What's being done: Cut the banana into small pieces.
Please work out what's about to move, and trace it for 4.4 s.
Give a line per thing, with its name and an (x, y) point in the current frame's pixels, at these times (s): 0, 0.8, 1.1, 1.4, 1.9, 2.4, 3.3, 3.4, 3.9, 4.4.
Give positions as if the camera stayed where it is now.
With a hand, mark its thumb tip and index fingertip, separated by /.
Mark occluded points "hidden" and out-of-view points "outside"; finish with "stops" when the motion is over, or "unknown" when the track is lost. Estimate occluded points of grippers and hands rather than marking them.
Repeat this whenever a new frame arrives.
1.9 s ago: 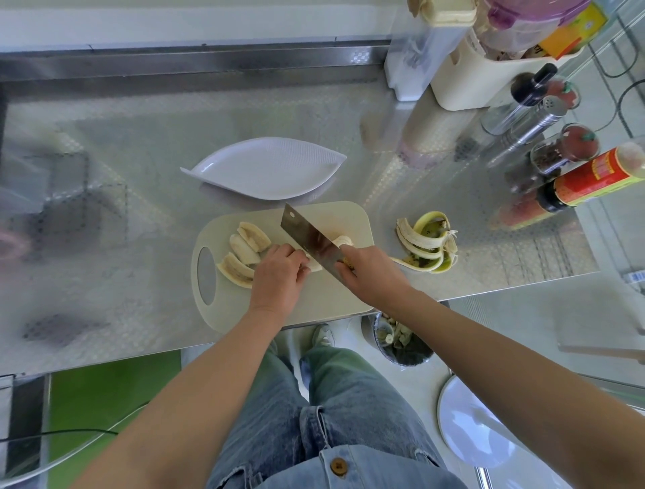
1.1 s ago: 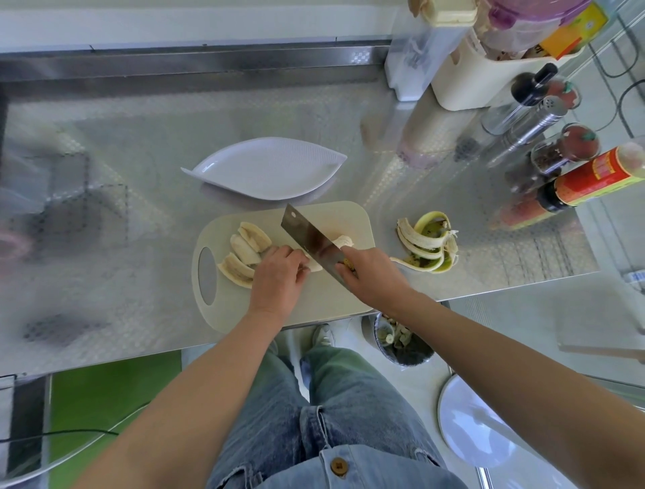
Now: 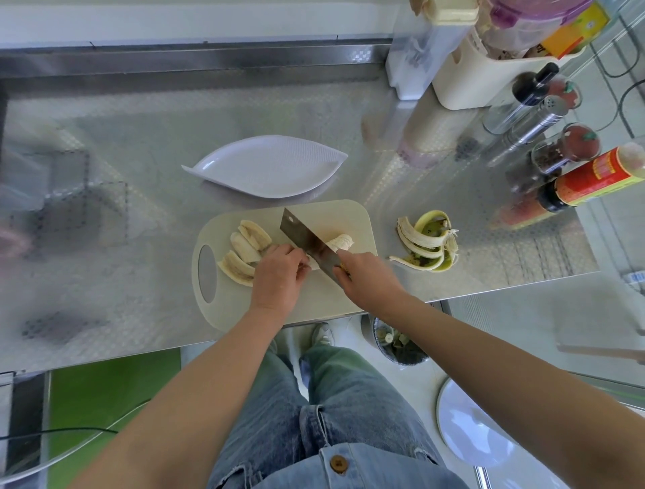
peeled banana piece: (314, 261) (313, 262) (312, 262) (312, 260) (312, 263) (311, 262) (311, 262) (311, 261) (335, 246) (339, 244)

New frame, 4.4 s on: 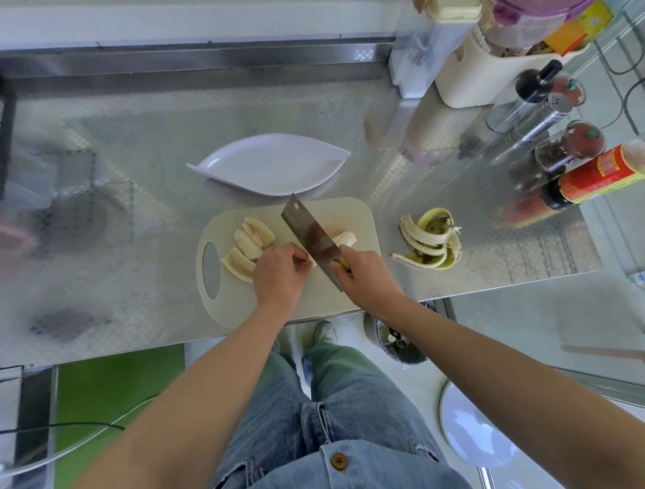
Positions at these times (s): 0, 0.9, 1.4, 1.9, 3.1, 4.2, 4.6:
steel cleaver: (314, 236) (320, 240) (319, 234) (313, 239) (324, 252) (332, 229) (323, 242)
peeled banana piece: (342, 241) (343, 241) (345, 239) (341, 241) (346, 241) (355, 227) (348, 232)
peeled banana piece: (259, 231) (259, 231) (259, 231) (259, 231) (259, 231) (278, 238) (296, 265)
left hand: (309, 258)/(308, 257) (311, 256)/(310, 255) (313, 253)/(310, 256) (311, 255)/(311, 258) (291, 249)/(289, 247) (285, 248)/(286, 237) (293, 276)/(297, 263)
right hand: (336, 260)/(342, 267) (340, 262)/(345, 269) (337, 258)/(342, 261) (334, 260)/(338, 266) (344, 272)/(350, 282) (347, 254)/(351, 262) (341, 264)/(343, 268)

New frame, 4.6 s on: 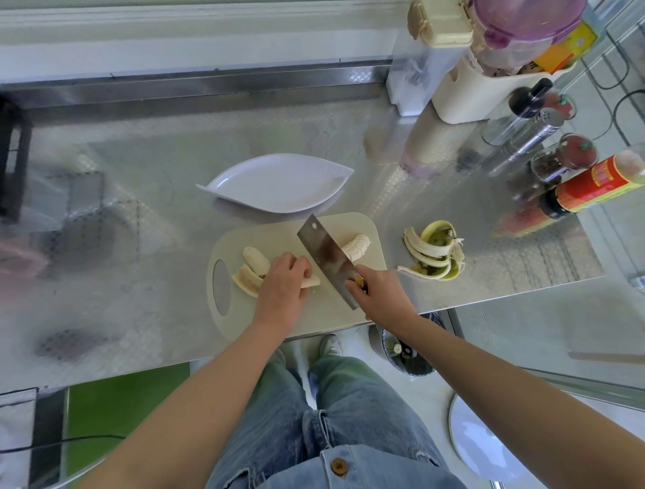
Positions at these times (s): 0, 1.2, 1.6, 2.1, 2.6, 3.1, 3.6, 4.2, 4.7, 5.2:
steel cleaver: (330, 257) (321, 255) (318, 255) (322, 247) (315, 254) (321, 245) (316, 256) (317, 253) (324, 248) (319, 254)
peeled banana piece: (304, 280) (312, 276) stops
left hand: (301, 290)/(305, 278) (316, 285)/(308, 273) stops
right hand: (348, 278)/(350, 281) (346, 272)/(348, 275) (341, 270)/(344, 276) (346, 268)/(350, 275) (340, 268)/(342, 272) (343, 265)/(346, 269) (340, 275)/(348, 282) (343, 267)/(342, 269) (344, 270)/(349, 276) (342, 274)/(342, 277)

